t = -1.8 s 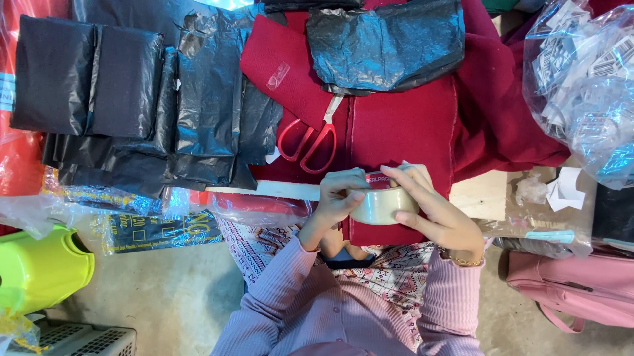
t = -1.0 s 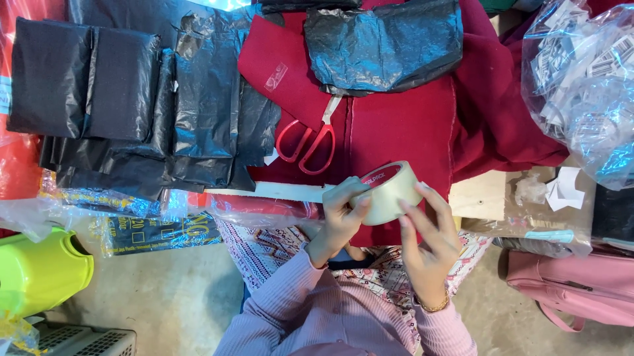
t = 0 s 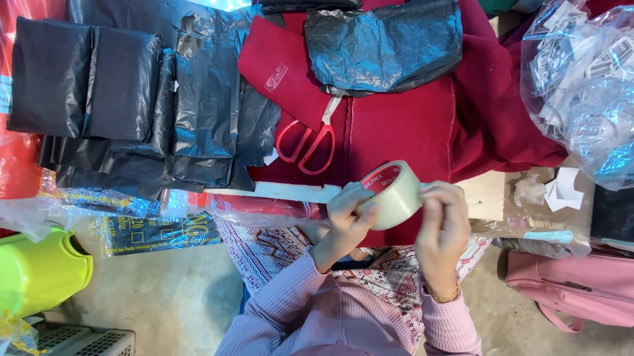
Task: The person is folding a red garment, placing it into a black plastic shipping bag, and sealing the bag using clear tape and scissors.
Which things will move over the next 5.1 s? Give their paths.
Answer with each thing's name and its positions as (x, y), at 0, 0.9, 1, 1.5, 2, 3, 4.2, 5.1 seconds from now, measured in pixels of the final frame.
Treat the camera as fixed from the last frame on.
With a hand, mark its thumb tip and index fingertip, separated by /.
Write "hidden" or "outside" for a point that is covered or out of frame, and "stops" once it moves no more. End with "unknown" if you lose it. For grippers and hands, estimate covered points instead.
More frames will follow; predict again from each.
roll of clear tape: (389, 195) (391, 196) (390, 201) (374, 207) (373, 220) (394, 148) (402, 157) (396, 145)
left hand: (378, 201)/(376, 201) (375, 206)/(375, 206) (371, 214)/(371, 212) (376, 218)/(369, 220) (370, 242)/(359, 242) (395, 185)/(391, 159) (389, 189)/(392, 170) (365, 173)/(377, 176)
right hand: (432, 193)/(421, 197) (429, 182)/(426, 189) (444, 182)/(436, 188) (424, 186)/(422, 189) (437, 174)/(432, 175) (417, 179)/(422, 179) (464, 148)/(467, 147) (371, 226)/(385, 186)

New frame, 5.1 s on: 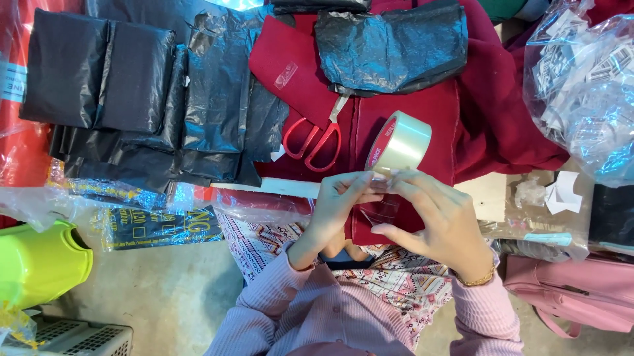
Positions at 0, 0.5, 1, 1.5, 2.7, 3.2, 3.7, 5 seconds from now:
roll of clear tape: (399, 145) (405, 138) (409, 131) (412, 130) (404, 137) (398, 140) (395, 139) (409, 134)
red-handled scissors: (320, 134) (320, 134) (320, 134) (318, 175) (384, 252) (401, 227) (389, 205) (413, 211)
left hand: (368, 173)/(380, 176) (382, 169)/(387, 157) (386, 167)/(395, 144) (393, 170)/(402, 142) (372, 154)/(378, 149) (367, 151)/(374, 144) (360, 154)/(366, 153) (378, 149)/(379, 131)
right hand: (375, 223)/(389, 184) (366, 251)/(387, 218) (333, 201)/(345, 208) (330, 198)/(335, 175) (378, 291)/(366, 234) (448, 255)/(377, 216) (411, 229)/(366, 190) (448, 248)/(383, 194)

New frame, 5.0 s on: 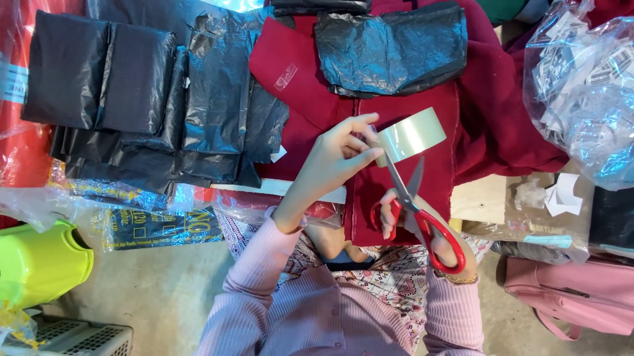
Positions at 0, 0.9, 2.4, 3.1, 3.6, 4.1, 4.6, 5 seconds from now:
roll of clear tape: (410, 136) (219, 107) (230, 113) (225, 92) stops
red-handled scissors: (413, 213) (414, 229) (407, 224) (406, 227) (403, 200) (401, 204) (400, 211) (401, 213)
strip of clear tape: hidden hidden hidden (255, 145) (356, 198) (353, 202) (359, 211) (355, 205)
left hand: (379, 151)/(380, 133) (228, 126)/(226, 131) (239, 156)/(232, 147) (259, 154)/(257, 135) (347, 209)/(361, 191) (345, 212)/(362, 197) (365, 212)/(368, 199) (358, 209)/(339, 138)
right hand: (448, 250)/(383, 196) (420, 254)/(385, 217) (413, 241)/(382, 218) (388, 243)/(379, 222) (361, 204)/(381, 180) (366, 210)/(383, 186) (372, 206)/(383, 195) (372, 207)/(386, 195)

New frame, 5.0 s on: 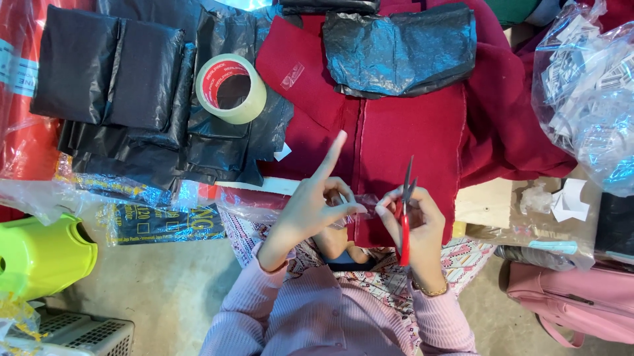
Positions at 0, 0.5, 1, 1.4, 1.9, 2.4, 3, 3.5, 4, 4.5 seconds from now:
red-handled scissors: (405, 214) (418, 200) (428, 204) (421, 207) (406, 218) (390, 241) (391, 238) (389, 235) (388, 233) (389, 229)
strip of clear tape: (359, 205) (368, 195) (375, 199) (366, 198) (359, 185) (362, 190) (363, 194) (362, 193) (360, 191) (347, 193)
left hand: (362, 209)/(344, 136) (371, 211)/(374, 174) (371, 205)/(379, 185) (363, 198)/(377, 182) (350, 188)/(362, 164) (354, 203)/(356, 155) (356, 205)/(358, 157) (356, 206)/(357, 158) (356, 206)/(360, 157) (354, 197)/(360, 154)
right hand: (376, 207)/(389, 196) (389, 196)/(403, 180) (420, 222)/(407, 179) (420, 226)/(400, 181) (414, 239)/(378, 202) (396, 260)/(363, 234) (387, 242)/(364, 230) (382, 237)/(364, 232) (381, 235)/(364, 229) (381, 232)/(366, 224)

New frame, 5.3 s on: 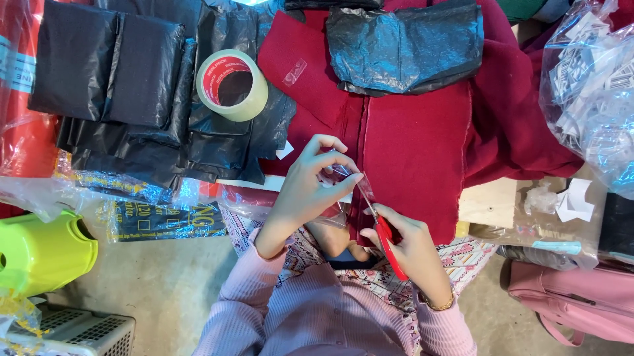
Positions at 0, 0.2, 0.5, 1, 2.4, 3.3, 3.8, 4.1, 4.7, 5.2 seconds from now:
red-handled scissors: (381, 231) (382, 231) (375, 233) (376, 233) (375, 234) (424, 201) (424, 201) (422, 205) (407, 215) (385, 237)
strip of clear tape: (335, 175) (335, 171) hidden hidden hidden (381, 204) (378, 190) (377, 185) (362, 172) (366, 172)
small piece of clear tape: (364, 187) (364, 185) (312, 119) (280, 69) (282, 54) stops
left hand: (360, 182)/(354, 177) (359, 179)/(354, 176) (308, 120)/(301, 117) (265, 69)/(281, 57) (282, 69)/outside (380, 211)/(406, 189) (373, 194)/(376, 171) (374, 186)/(370, 166) (361, 177)/(350, 146) (361, 183)/(348, 142)
right hand: (363, 236)/(372, 207) (363, 235)/(373, 207) (360, 246)/(368, 213) (359, 244)/(367, 214) (365, 246)/(367, 212) (389, 204)/(410, 185) (397, 202)/(413, 181) (400, 219)/(411, 185) (382, 238)/(394, 196) (370, 272)/(353, 215)

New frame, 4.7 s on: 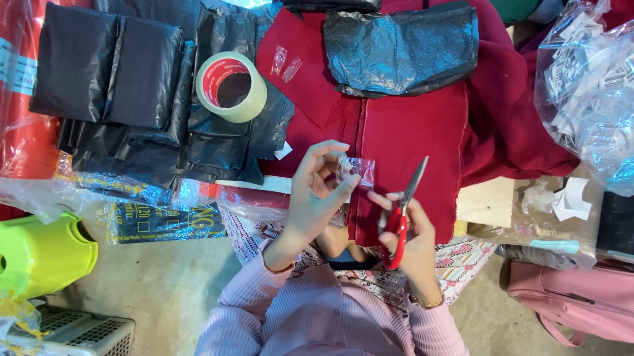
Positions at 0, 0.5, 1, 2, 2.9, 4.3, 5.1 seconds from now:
red-handled scissors: (403, 215) (382, 236) (381, 241) (377, 240) (377, 236) (374, 226) (370, 226)
strip of clear tape: (358, 171) (361, 172) (363, 172) (365, 180) (365, 190) (346, 159) (347, 143)
left hand: (357, 176)/(346, 146) (357, 182)/(344, 142) (361, 188)/(349, 146) (366, 202)/(347, 149) (363, 211)/(356, 153) (364, 181)/(364, 164) (358, 178)/(354, 176)
right hand: (379, 237)/(390, 196) (366, 271)/(350, 215) (378, 254)/(351, 223) (375, 252)/(349, 226) (372, 247)/(351, 220) (350, 228)/(371, 208) (346, 229)/(367, 208)

